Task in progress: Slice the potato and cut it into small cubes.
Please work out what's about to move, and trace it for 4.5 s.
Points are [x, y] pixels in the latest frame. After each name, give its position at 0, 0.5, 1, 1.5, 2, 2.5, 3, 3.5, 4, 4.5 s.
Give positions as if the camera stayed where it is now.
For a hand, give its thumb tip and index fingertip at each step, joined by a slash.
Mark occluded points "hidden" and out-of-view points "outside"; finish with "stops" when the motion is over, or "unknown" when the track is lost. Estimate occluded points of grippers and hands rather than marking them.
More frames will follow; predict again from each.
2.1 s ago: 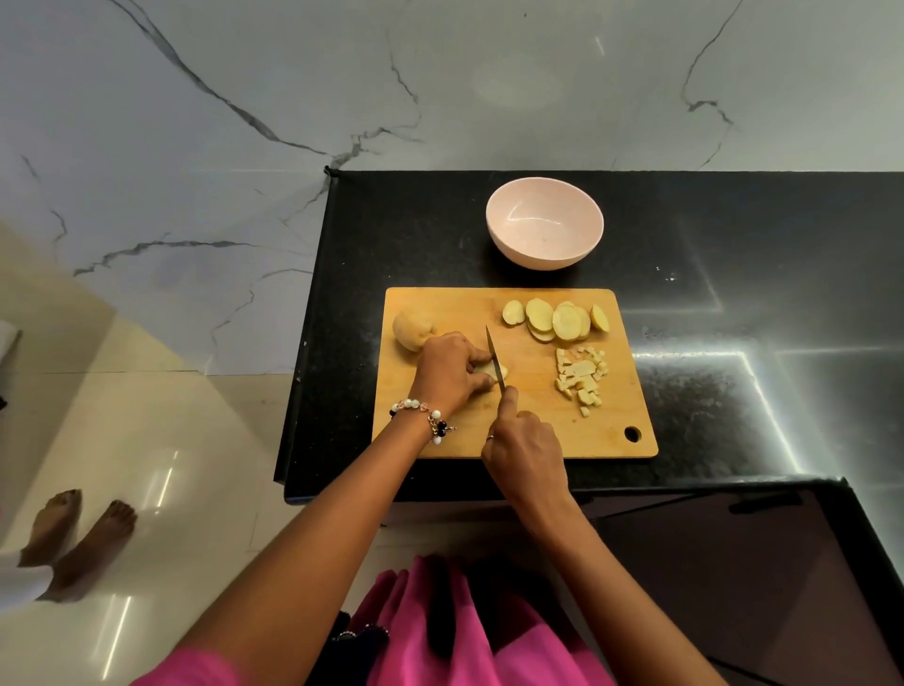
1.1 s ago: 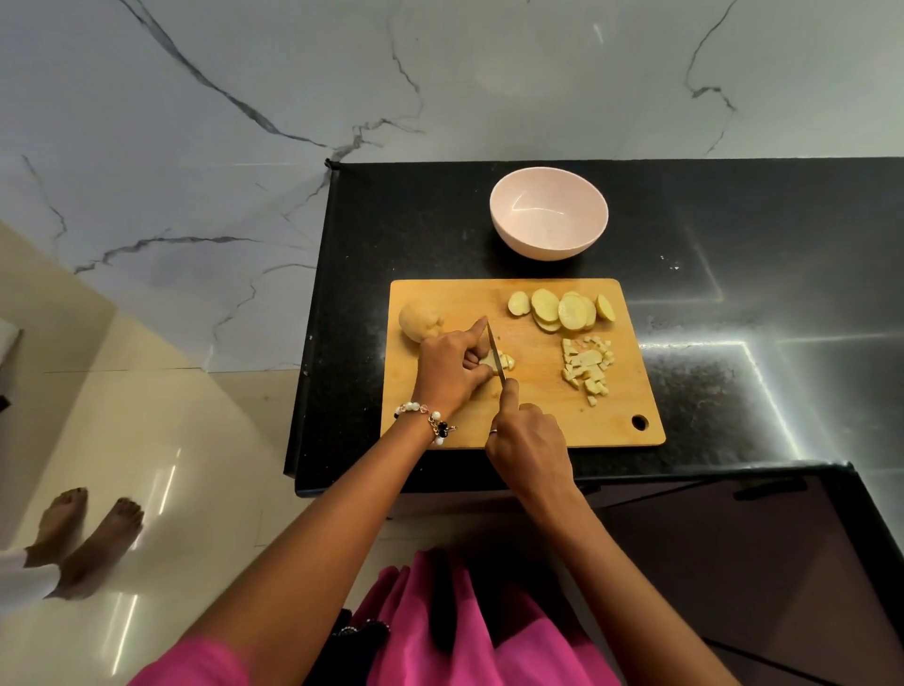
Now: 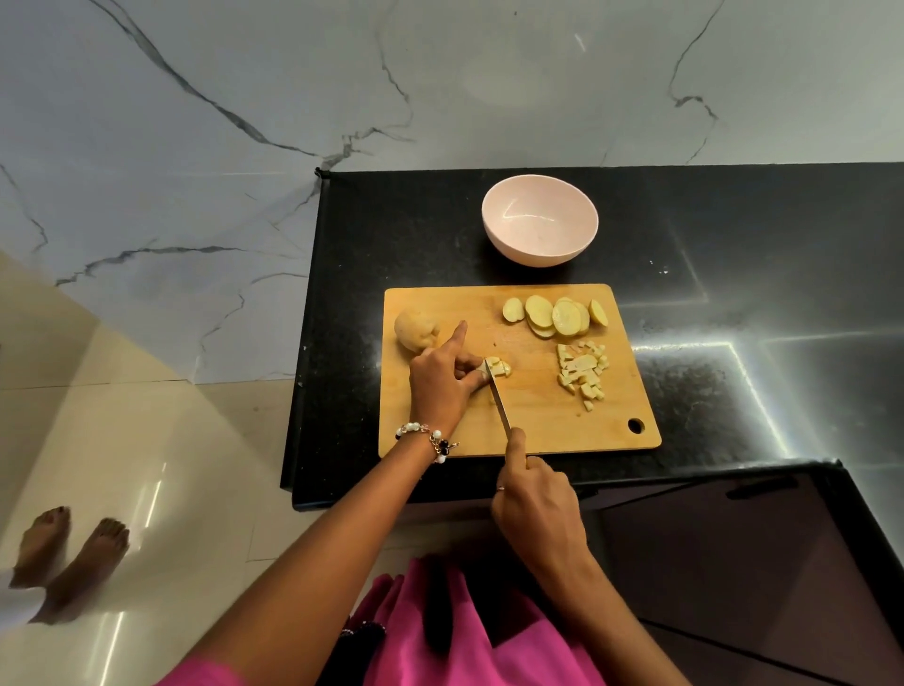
small kitchen knife with yellow handle: [503, 414] [491, 385] [508, 403] [491, 378] [498, 389] [492, 388] [506, 392] [567, 389] [594, 368] [546, 379]
potato slice cut into strips: [496, 366] [494, 367] [492, 368] [492, 367] [496, 365] [492, 367] [510, 361] [561, 356] hidden hidden
small potato end slice: [513, 310] [513, 310] [513, 310] [513, 310] [513, 310] [513, 310] [513, 310] [513, 310] [517, 308] [489, 368]
left hand: [491, 368]/[462, 318] [484, 370]/[455, 315] [476, 364]/[457, 321] [479, 366]/[468, 338] [485, 362]/[473, 336] [452, 360]/[453, 345] [443, 353]/[449, 347] [487, 333]/[490, 319] [518, 319]/[522, 270] [484, 360]/[493, 340]
right hand: [514, 492]/[522, 440] [502, 430]/[509, 380] [518, 453]/[522, 409] [500, 416]/[506, 372] [505, 424]/[509, 390] [501, 431]/[505, 388] [512, 434]/[523, 389] [580, 427]/[586, 387] [604, 391]/[611, 369] [559, 406]/[562, 380]

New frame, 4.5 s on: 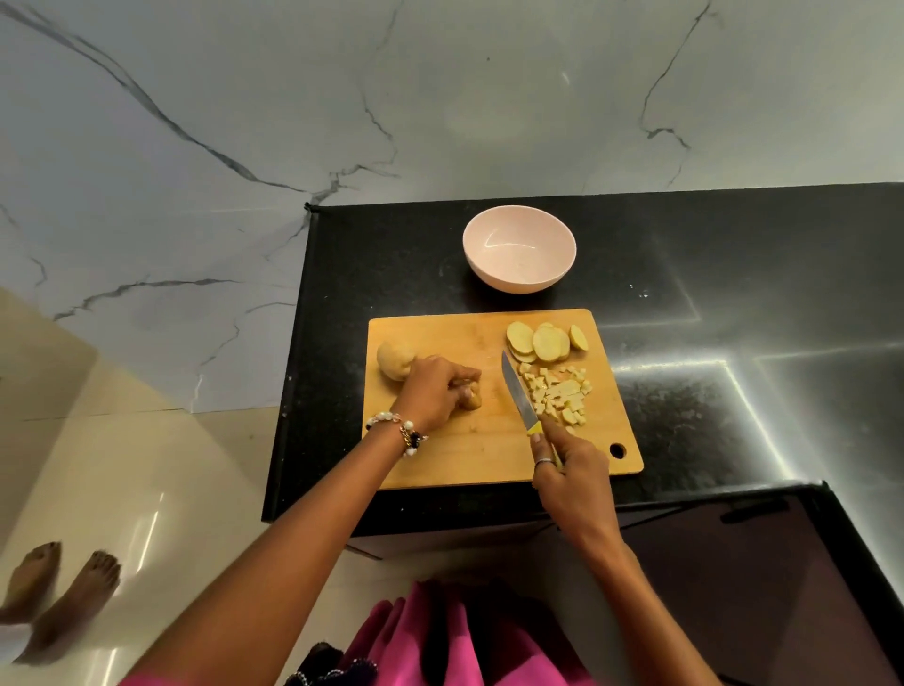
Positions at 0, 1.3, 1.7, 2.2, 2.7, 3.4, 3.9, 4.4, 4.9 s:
small kitchen knife with yellow handle: [524, 406] [492, 424] [483, 416] [486, 436] [477, 410] [480, 423] [481, 440] [470, 414] [480, 436]
left hand: [465, 387]/[474, 367] [473, 399]/[461, 377] [472, 399]/[461, 377] [473, 399]/[461, 379] stops
right hand: [537, 433]/[540, 407] [503, 465]/[509, 416] [493, 452]/[498, 401] [498, 532]/[502, 469] [489, 454]/[494, 402] [491, 457]/[497, 405] [492, 530]/[502, 471] [480, 457]/[487, 403] [491, 474]/[498, 427]

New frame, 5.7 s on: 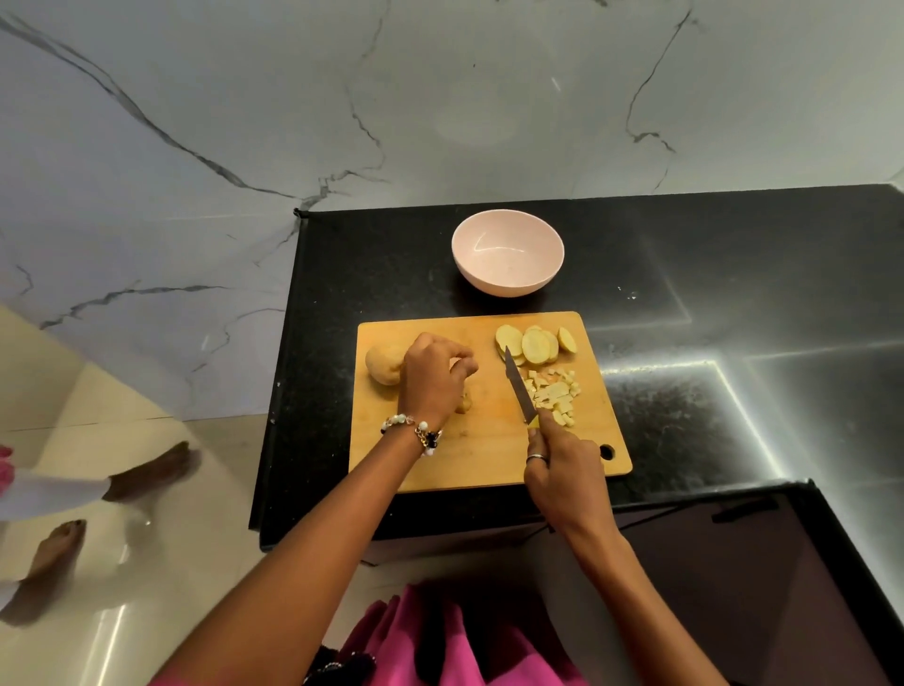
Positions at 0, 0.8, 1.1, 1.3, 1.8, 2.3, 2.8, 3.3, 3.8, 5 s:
small kitchen knife with yellow handle: [525, 402] [496, 411] [490, 405] [488, 408] [494, 437] [480, 410] [489, 419] [469, 404] [475, 423] [472, 423]
small potato end slice: [463, 399] [476, 395] [472, 395] [473, 393] [472, 394] [469, 394] [469, 393] [471, 395] [516, 377] [516, 377]
left hand: [471, 355]/[468, 350] [475, 399]/[472, 376] [474, 396]/[467, 374] [470, 394]/[467, 375] [473, 393]/[468, 378] [468, 397]/[458, 355] [463, 399]/[452, 352] [458, 397]/[451, 354] [440, 383]/[435, 354] [440, 310]/[457, 296]
right hand: [533, 427]/[536, 399] [506, 444]/[510, 405] [503, 441]/[507, 396] [500, 444]/[503, 397] [511, 531]/[514, 473] [498, 478]/[498, 430] [500, 460]/[506, 409] [484, 447]/[486, 397] [487, 463]/[492, 409] [486, 462]/[487, 417]

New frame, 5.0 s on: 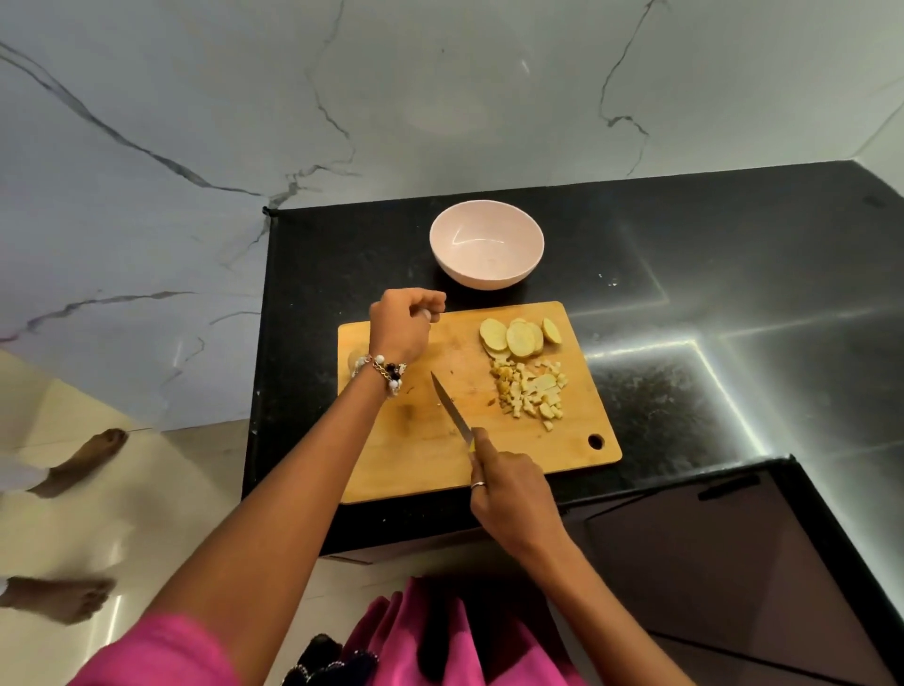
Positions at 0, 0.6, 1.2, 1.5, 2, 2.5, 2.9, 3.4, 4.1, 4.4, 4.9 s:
small kitchen knife with yellow handle: [460, 421] [543, 398] [513, 391] [503, 388] [471, 408] [467, 413] [473, 416] [459, 399] [471, 428] [461, 406] [468, 444]
large round potato slice: [493, 334] [494, 333] [476, 322] [459, 368] [448, 389] stops
left hand: [422, 308]/[438, 292] [504, 345]/[495, 302] [491, 325]/[474, 291] [470, 379]/[456, 322] [457, 406]/[437, 343] [457, 405]/[438, 349] [454, 409]/[431, 343] [451, 405]/[431, 346] [452, 407]/[428, 346] stops
right hand: [477, 460]/[476, 414] [554, 426]/[557, 399] [522, 408]/[521, 385] [516, 412]/[513, 387] [481, 441]/[488, 400] [480, 507]/[483, 451] [489, 463]/[488, 413] [470, 432]/[470, 383] [485, 465]/[487, 412] [471, 439]/[473, 390] [481, 505]/[481, 445]

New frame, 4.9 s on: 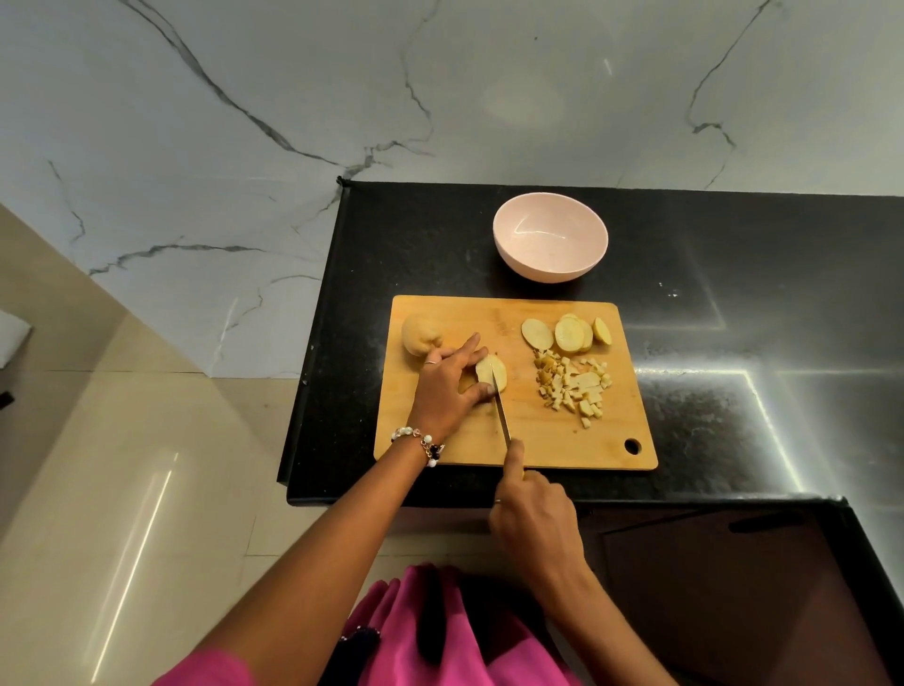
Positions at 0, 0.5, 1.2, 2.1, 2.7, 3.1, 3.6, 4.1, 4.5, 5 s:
small kitchen knife with yellow handle: [504, 426] [498, 384] [504, 409] [498, 424] [546, 384] [520, 389] [508, 387] [509, 387] [504, 396] [513, 399]
left hand: [492, 384]/[472, 328] [483, 383]/[468, 327] [484, 379]/[464, 328] [485, 377]/[455, 330] [509, 372]/[478, 353] [490, 377]/[488, 338] [492, 378]/[487, 337] [491, 379]/[482, 338] [491, 378]/[484, 341] [489, 381]/[478, 330]
right hand: [509, 486]/[517, 430] [503, 416]/[511, 368] [514, 441]/[521, 393] [505, 467]/[512, 415] [552, 410]/[555, 382] [528, 415]/[532, 376] [525, 456]/[525, 410] [516, 420]/[523, 375] [517, 466]/[518, 423] [521, 436]/[530, 388]

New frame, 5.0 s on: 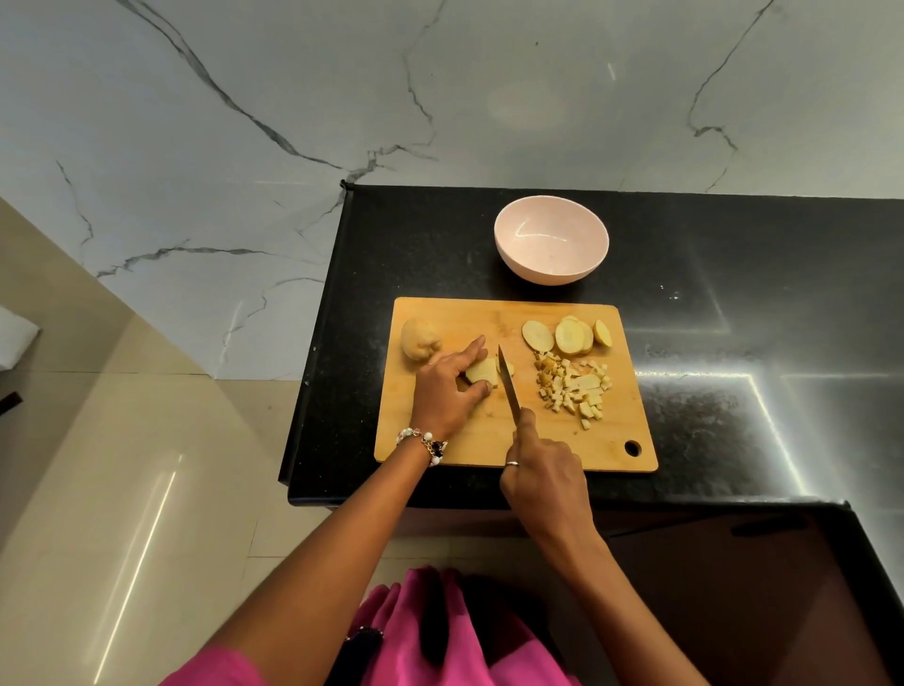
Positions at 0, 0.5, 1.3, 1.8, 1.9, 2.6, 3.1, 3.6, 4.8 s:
small kitchen knife with yellow handle: [513, 400] [494, 382] [498, 392] [491, 393] [496, 411] [496, 393] [483, 383] [508, 400] [486, 405]
left hand: [489, 383]/[478, 332] [487, 378]/[474, 329] [481, 380]/[466, 330] [480, 378]/[463, 333] [482, 377]/[463, 332] [477, 380]/[456, 330] [474, 376]/[454, 331] [477, 380]/[455, 328] [470, 373]/[451, 331]
right hand: [521, 437]/[530, 389] [506, 422]/[510, 373] [509, 426]/[517, 380] [503, 456]/[508, 405] [511, 495]/[517, 435] [505, 425]/[512, 380] [495, 440]/[500, 394] [518, 436]/[526, 388] [499, 453]/[504, 401]

